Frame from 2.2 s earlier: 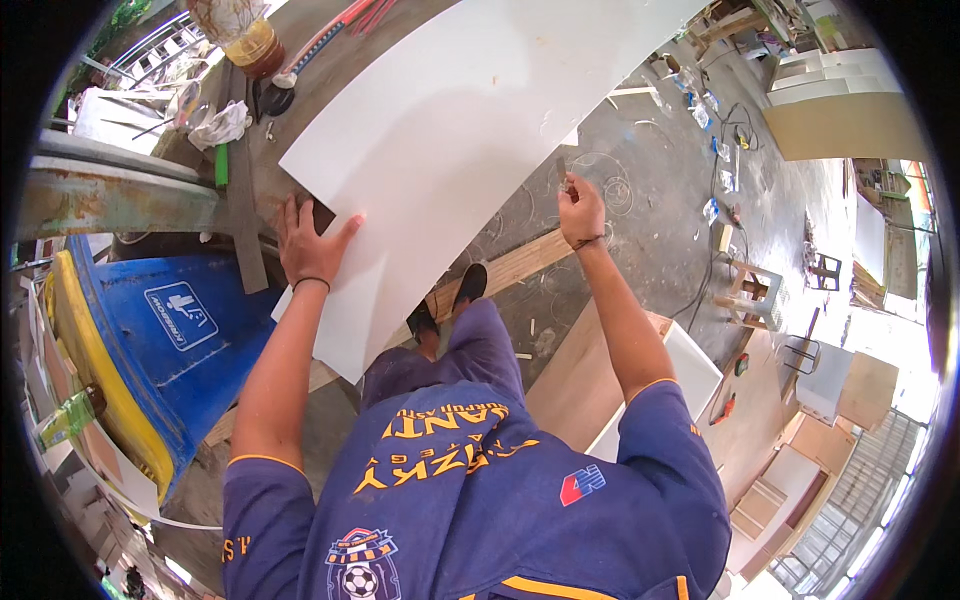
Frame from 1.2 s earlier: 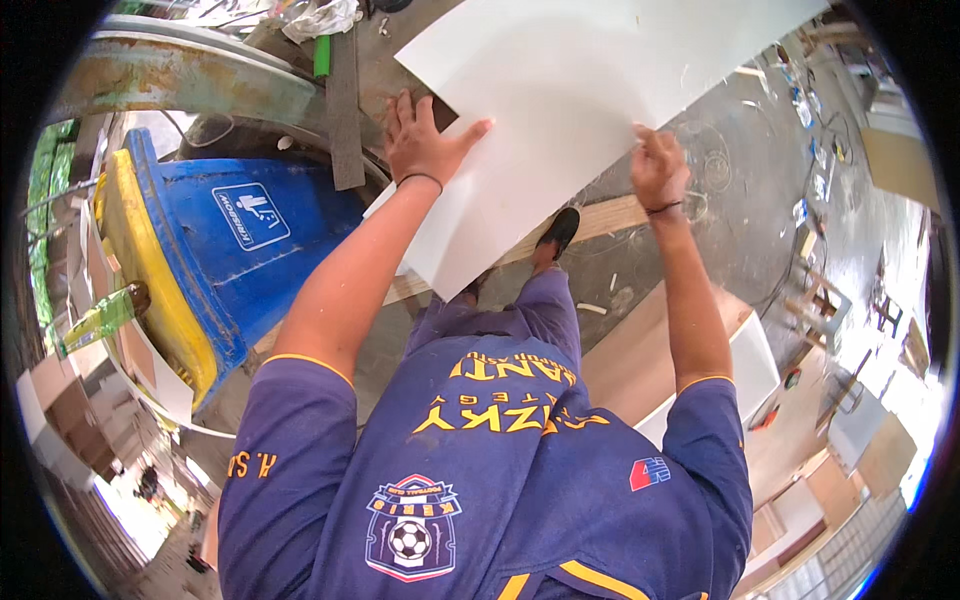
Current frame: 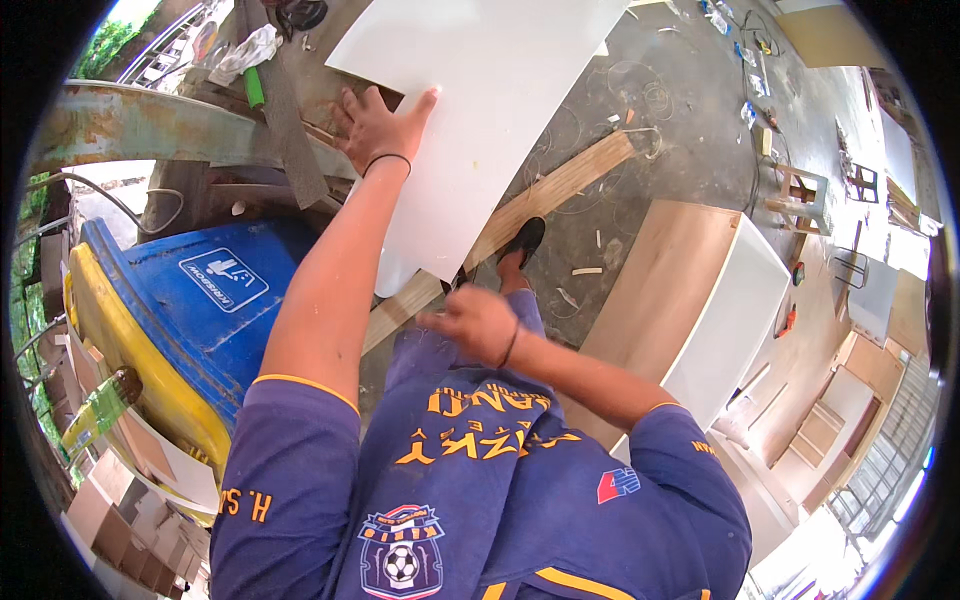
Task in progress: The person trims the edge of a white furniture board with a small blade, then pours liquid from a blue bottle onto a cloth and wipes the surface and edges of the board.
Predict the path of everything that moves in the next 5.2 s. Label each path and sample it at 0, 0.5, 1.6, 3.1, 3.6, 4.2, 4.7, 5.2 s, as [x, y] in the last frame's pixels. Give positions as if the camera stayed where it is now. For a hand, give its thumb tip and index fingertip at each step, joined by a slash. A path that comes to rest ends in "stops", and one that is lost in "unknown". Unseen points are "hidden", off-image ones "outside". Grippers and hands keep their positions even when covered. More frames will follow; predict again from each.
small metal blade: [418, 319] [480, 197] [463, 231] [442, 269] [431, 303] [473, 228] [426, 320] [416, 331]
right hand: [457, 328]/[424, 318] [499, 218]/[480, 197] [484, 251]/[464, 228] [472, 285]/[450, 263] [461, 319]/[435, 298] [493, 257]/[473, 227] [461, 325]/[436, 306] [453, 330]/[425, 316]

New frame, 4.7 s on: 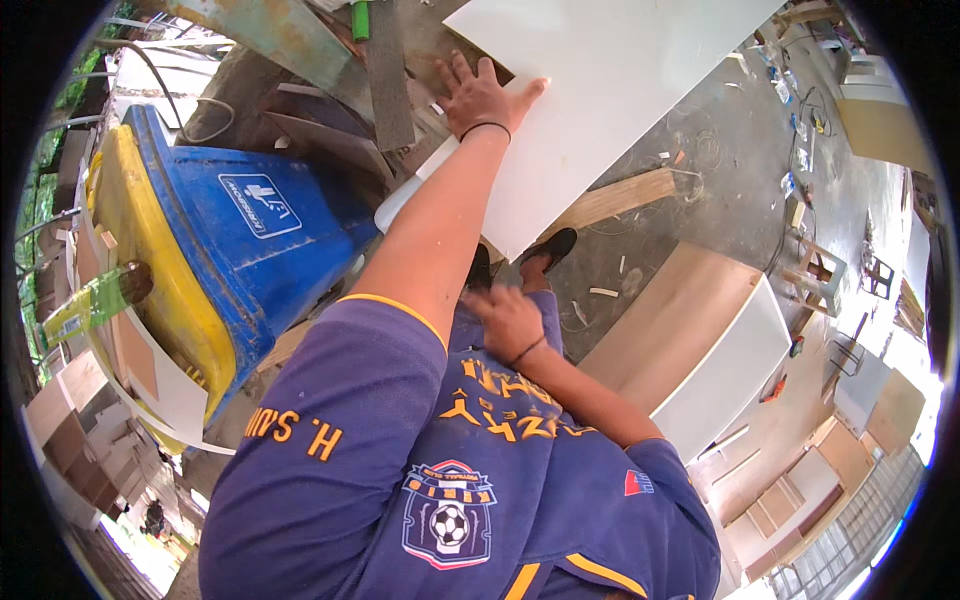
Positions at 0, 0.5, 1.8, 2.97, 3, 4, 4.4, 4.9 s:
small metal blade: [466, 297] [456, 305] [664, 106] [634, 97] [613, 112] [485, 283] [598, 259] [596, 274]
right hand: [499, 310]/[481, 286] [490, 313]/[469, 293] [663, 134]/[659, 105] [641, 120]/[629, 96] [624, 134]/[611, 109] [508, 291]/[487, 273] [601, 285]/[601, 266] [598, 296]/[594, 281]

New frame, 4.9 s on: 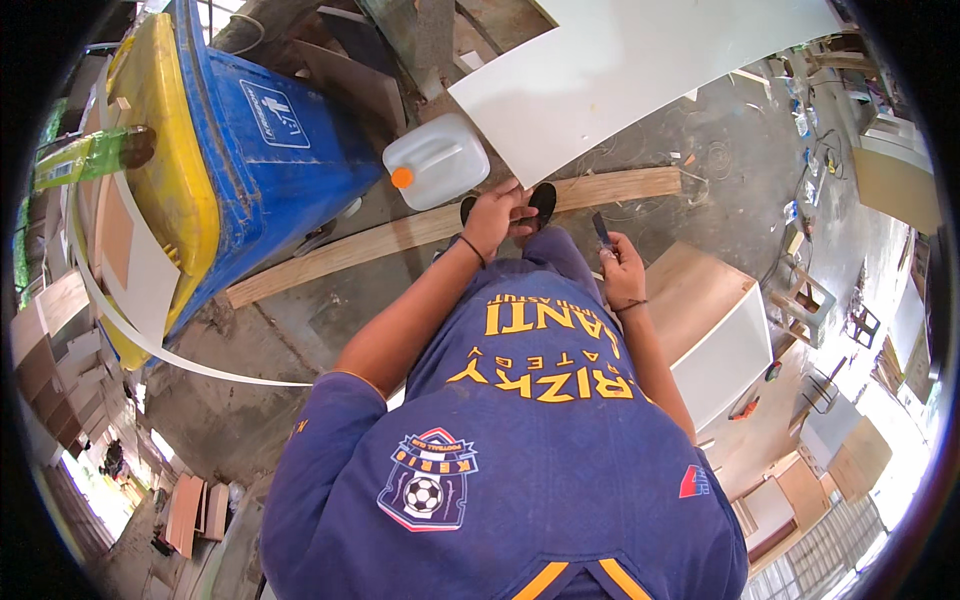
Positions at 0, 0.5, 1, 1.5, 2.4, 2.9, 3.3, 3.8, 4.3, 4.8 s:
small metal blade: [602, 231] [606, 201] [612, 221] [601, 223] [549, 202] [545, 200] [541, 199] [542, 197] [540, 196] [575, 205]
left hand: [514, 187]/[523, 188] [518, 185]/[509, 205] [525, 220]/[524, 222] [543, 199]/[548, 207] [533, 183]/[528, 169] [536, 182]/[533, 167] [536, 184]/[532, 168] [535, 185]/[526, 164] [535, 180]/[517, 156] [560, 220]/[546, 194]
right hand: [601, 253]/[598, 238] [606, 217]/[602, 208] [628, 219]/[607, 212] [602, 256]/[597, 236] [563, 220]/[561, 211] [557, 217]/[555, 211] [553, 215]/[554, 212] [553, 215]/[553, 212] [550, 212]/[550, 209] [584, 229]/[588, 224]

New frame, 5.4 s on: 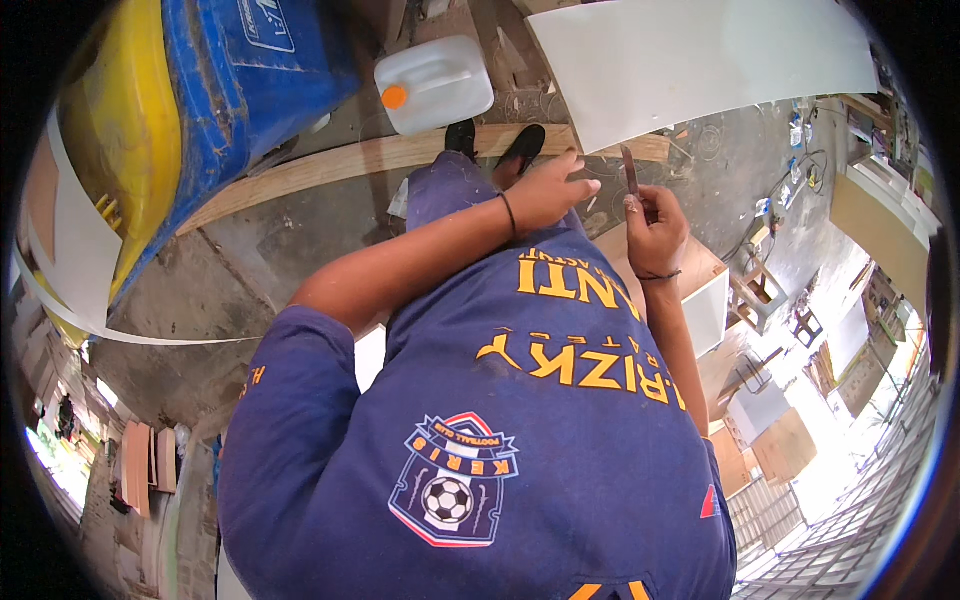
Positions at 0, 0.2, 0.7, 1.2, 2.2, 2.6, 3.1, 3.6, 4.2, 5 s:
small metal blade: [630, 169] [630, 173] [627, 173] [658, 168] [727, 224] [790, 169] [818, 80] [789, 74] [802, 100] [796, 154]
left hand: [595, 184]/[582, 159] [606, 188]/[597, 176] [568, 158]/[557, 163] [485, 117]/[474, 86] [763, 83]/[782, 71] [736, 91]/[750, 68] [625, 136]/[620, 87] [689, 97]/[694, 48] [734, 88]/[740, 53] [823, 72]/[831, 64]
right hand: [633, 198]/[637, 193] [632, 203]/[636, 197] [627, 199]/[633, 192] [656, 192]/[659, 186] [720, 228]/[722, 227] [785, 176]/[783, 170] [815, 88]/[818, 79] [786, 90]/[791, 80] [798, 108]/[803, 97] [774, 204]/[772, 204]

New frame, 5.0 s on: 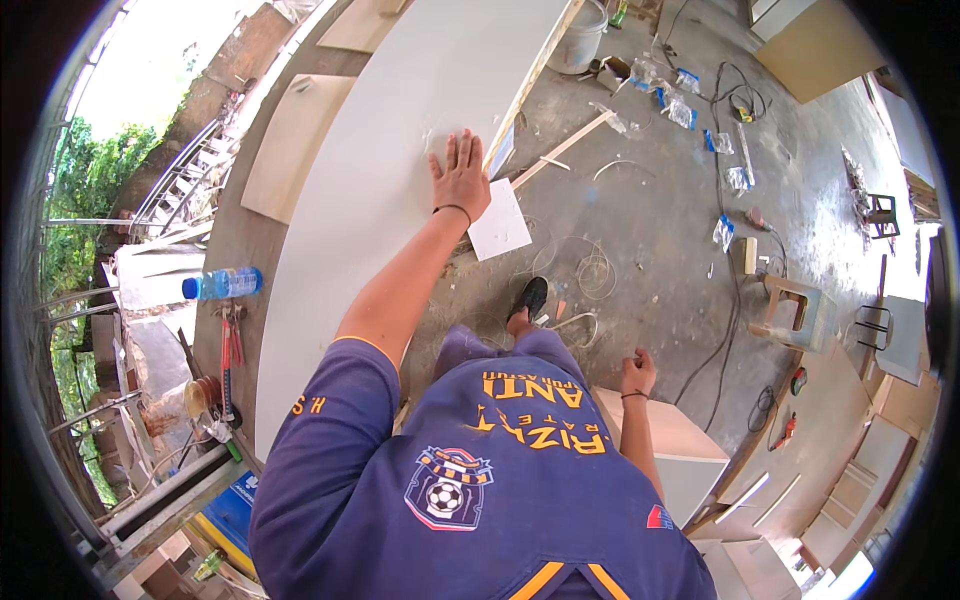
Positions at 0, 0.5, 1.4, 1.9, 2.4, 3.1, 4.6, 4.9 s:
small metal blade: [581, 299] [640, 282] [664, 170] [648, 87] [663, 58] [605, 22] [596, 10] [593, 8]
left hand: [481, 174]/[474, 140] [468, 229]/[459, 183] unknown
right hand: [626, 358]/[632, 352] [633, 295]/[637, 292] [659, 180]/[665, 186] [642, 90]/[647, 95] [655, 62]/[659, 67] [620, 25]/[611, 24] [610, 12]/[602, 12] [605, 13]/[600, 11]

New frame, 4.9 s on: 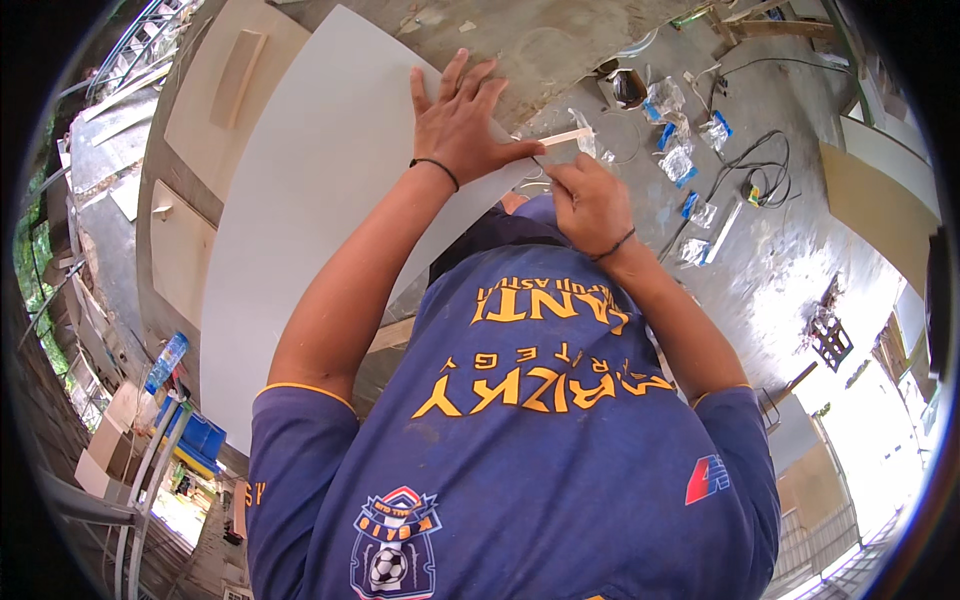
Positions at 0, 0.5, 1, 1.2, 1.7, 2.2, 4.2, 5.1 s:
small metal blade: [540, 163] [533, 162] [543, 170] [534, 170] [526, 174] [568, 160] [527, 176] [524, 172]
left hand: [541, 154]/[501, 81] [529, 148]/[495, 83] [522, 145]/[499, 93] [521, 152]/[501, 102] [517, 150]/[503, 105] [514, 185]/[527, 164] [513, 159]/[505, 119] [504, 155]/[503, 121]
right hand: [550, 188]/[549, 175] [551, 184]/[544, 176] [559, 203]/[553, 185] [552, 205]/[546, 188] [546, 202]/[537, 184] [583, 184]/[579, 170] [542, 205]/[537, 191] [541, 202]/[536, 188]

